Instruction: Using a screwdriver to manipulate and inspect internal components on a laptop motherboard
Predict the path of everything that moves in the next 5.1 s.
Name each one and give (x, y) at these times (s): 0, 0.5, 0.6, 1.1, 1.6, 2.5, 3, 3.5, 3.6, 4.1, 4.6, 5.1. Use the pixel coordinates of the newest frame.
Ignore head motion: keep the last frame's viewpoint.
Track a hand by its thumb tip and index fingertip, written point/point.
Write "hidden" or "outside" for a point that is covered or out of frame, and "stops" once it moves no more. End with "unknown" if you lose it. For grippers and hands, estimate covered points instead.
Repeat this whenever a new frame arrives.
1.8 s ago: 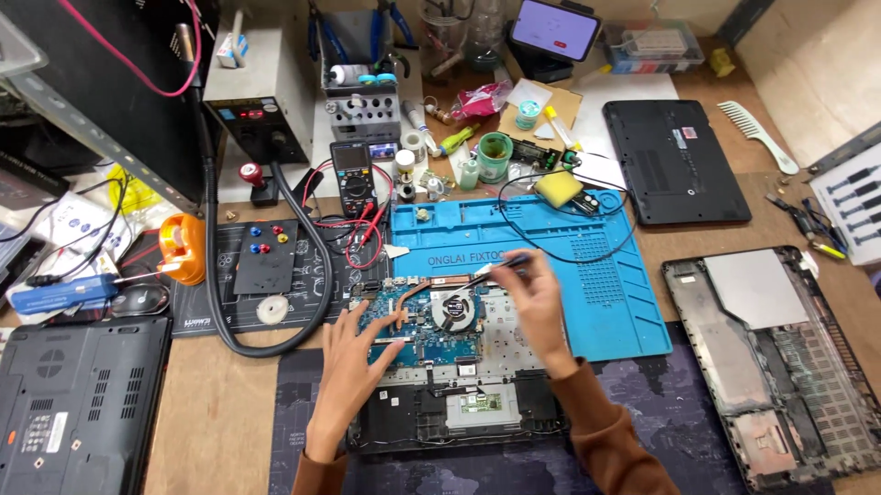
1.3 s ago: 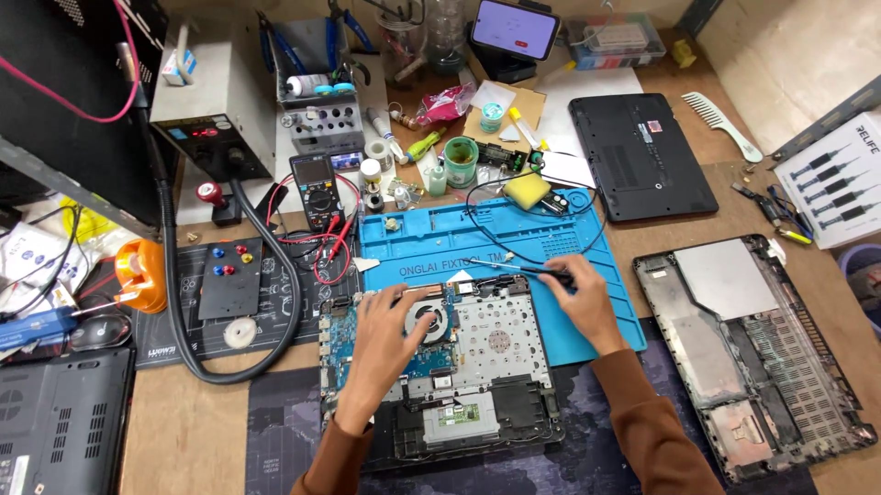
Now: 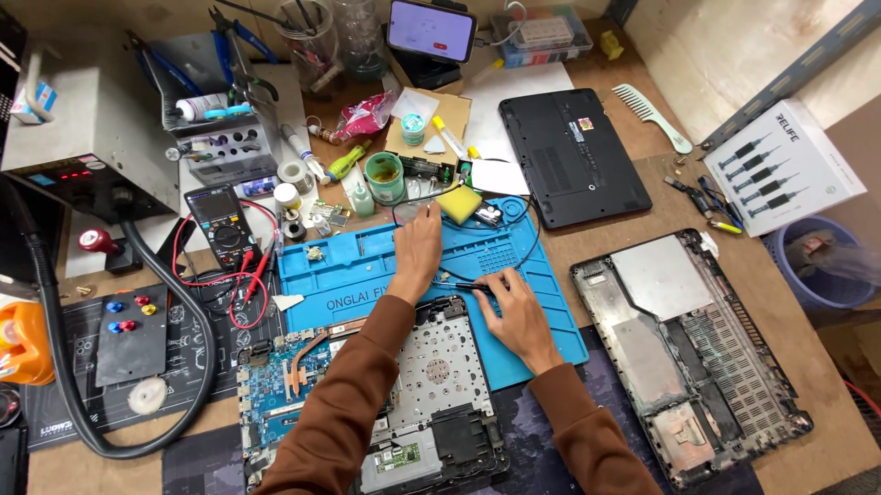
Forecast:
black precision screwdriver: (465, 286) (466, 285) (466, 285) (469, 283) (461, 285) (432, 312) (357, 343) (349, 340) (348, 341) (315, 333) (240, 358) (246, 359)
left hand: (426, 226)/(433, 209) (428, 226)/(436, 216) (428, 227)/(434, 217) (434, 223)/(434, 222) (399, 257)/(401, 254) (295, 371)/(287, 361) (262, 378)/(251, 372) (253, 385)/(239, 388) (253, 385)/(240, 389) (245, 390)/(234, 387) (280, 383)/(276, 365) (281, 383)/(285, 368)
right hand: (477, 291)/(476, 286) (477, 291)/(477, 285) (477, 291)/(477, 285) (479, 291)/(480, 285) (478, 296)/(478, 287) (443, 310)/(443, 295) (374, 341)/(377, 326) (370, 337)/(373, 323) (365, 336)/(369, 320) (331, 321)/(331, 311) (261, 345)/(241, 324) (261, 354)/(247, 335)

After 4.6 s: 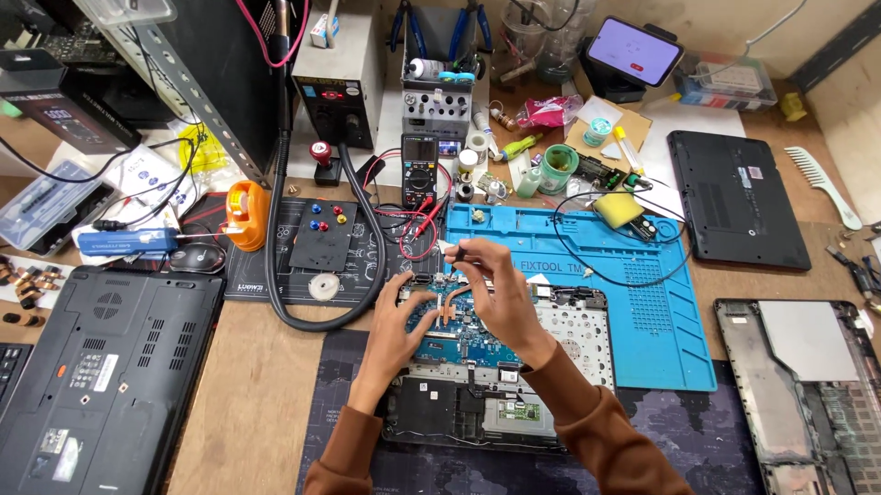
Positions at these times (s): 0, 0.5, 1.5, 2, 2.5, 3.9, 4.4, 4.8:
black precision screwdriver: (449, 269) (444, 274) (449, 268) (552, 250) (622, 286) (608, 278) stops
left hand: (436, 311)/(434, 295) (432, 312)/(439, 301) (430, 312)/(438, 301) (427, 307)/(434, 298) (529, 280)/(531, 276) (581, 217)/(587, 212) (589, 237)/(592, 235) (506, 252)/(508, 252)
right hand: (463, 265)/(464, 241) (452, 275)/(457, 254) (446, 271)/(460, 248) (562, 246)/(577, 231) (627, 291)/(641, 286) (615, 286)/(617, 278) stops

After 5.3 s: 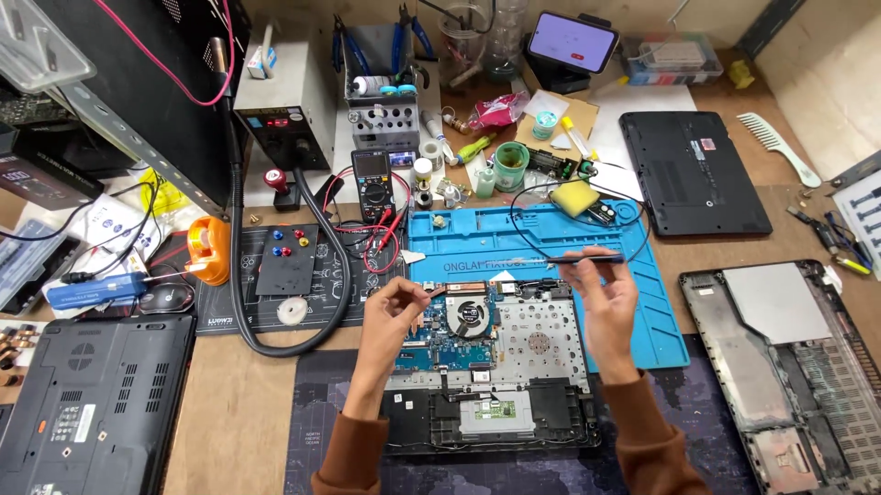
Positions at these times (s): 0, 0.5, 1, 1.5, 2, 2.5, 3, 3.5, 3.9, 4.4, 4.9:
black precision screwdriver: (564, 260) (517, 277) (502, 280) (492, 274) (437, 286) (425, 290) (422, 289) (438, 285) (428, 283) stops
left hand: (429, 299)/(430, 296) (428, 309)/(421, 306) (419, 311)/(413, 311) (426, 315)/(415, 298) (421, 328)/(424, 315) (421, 332)/(426, 312) stops
right hand: (584, 261)/(582, 251) (537, 278)/(539, 265) (524, 278)/(525, 265) (508, 273)/(523, 245) (445, 297)/(450, 270) (434, 297)/(431, 275) (426, 293)/(425, 271) (435, 289)/(450, 271) (434, 285)/(436, 270) (436, 285)/(444, 269) (435, 287)/(436, 272)

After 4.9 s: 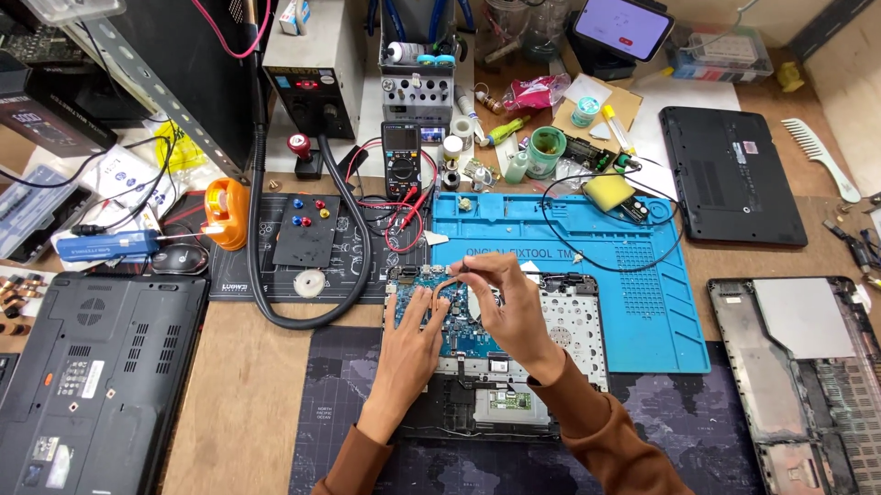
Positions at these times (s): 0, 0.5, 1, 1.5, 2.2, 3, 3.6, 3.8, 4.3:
black precision screwdriver: (456, 275) (440, 266) (427, 271) (427, 276) (426, 262) (434, 285) (432, 300) (430, 300) (420, 303)
left hand: (438, 326)/(451, 300) (437, 330)/(447, 303) (436, 332)/(446, 306) (435, 331)/(444, 308) (437, 331)/(447, 305) (437, 331)/(422, 300) (436, 331)/(429, 304) stops
right hand: (465, 277)/(467, 262) (449, 267)/(458, 243) (433, 271)/(436, 250) (420, 273)/(432, 257) (423, 259)/(423, 246) (441, 287)/(449, 270) (436, 307)/(443, 286) (435, 307)/(441, 286) (423, 308)/(420, 295)

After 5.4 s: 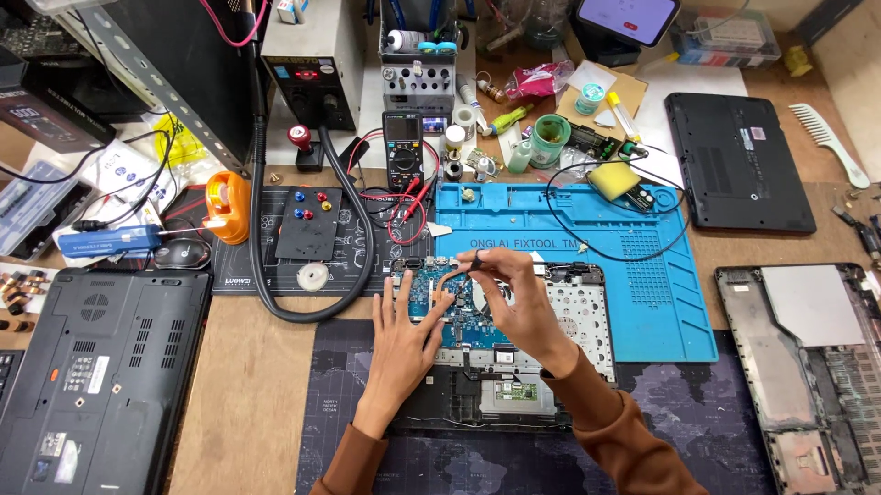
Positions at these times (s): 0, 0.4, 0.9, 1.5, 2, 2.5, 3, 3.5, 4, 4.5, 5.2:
black precision screwdriver: (468, 269) (454, 264) (442, 257) (438, 253) (434, 250) (422, 250) (429, 255) (541, 229) (637, 257) stops
left hand: (439, 323)/(454, 296) (440, 322)/(443, 289) (441, 322)/(434, 284) unknown
right hand: (472, 274)/(479, 251) (459, 267)/(466, 247) (447, 255)/(454, 235) (445, 252)/(449, 229) (437, 252)/(442, 229) (423, 253)/(423, 230) (433, 259)/(437, 239) (535, 237)/(564, 209) (638, 266)/(637, 250) (647, 281)/(635, 254) (639, 273)/(640, 255)

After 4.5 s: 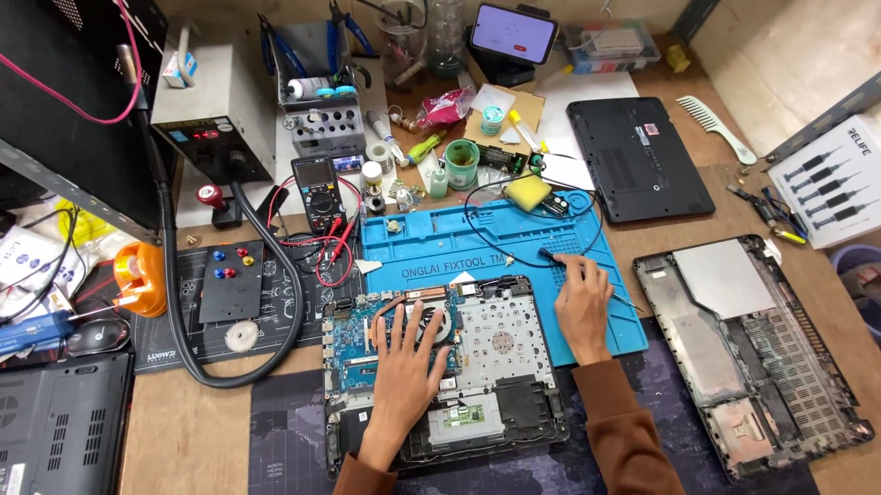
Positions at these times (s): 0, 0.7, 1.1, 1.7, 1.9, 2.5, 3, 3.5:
black precision screwdriver: (562, 263) (562, 263) (562, 262) (562, 262) (562, 262) (561, 262) (582, 271) (582, 271)
left hand: (449, 351)/(441, 310) (449, 351)/(441, 312) (448, 351)/(440, 312) (447, 351)/(440, 312) (447, 351)/(440, 311) (446, 350)/(440, 313) (547, 359)/(546, 328) (675, 353)/(666, 327)
right hand: (573, 281)/(558, 258) (564, 275)/(562, 258) (562, 275)/(560, 260) (561, 277)/(561, 261) (560, 277)/(562, 258) (560, 278)/(561, 260) (621, 300)/(631, 278) (710, 319)/(770, 287)

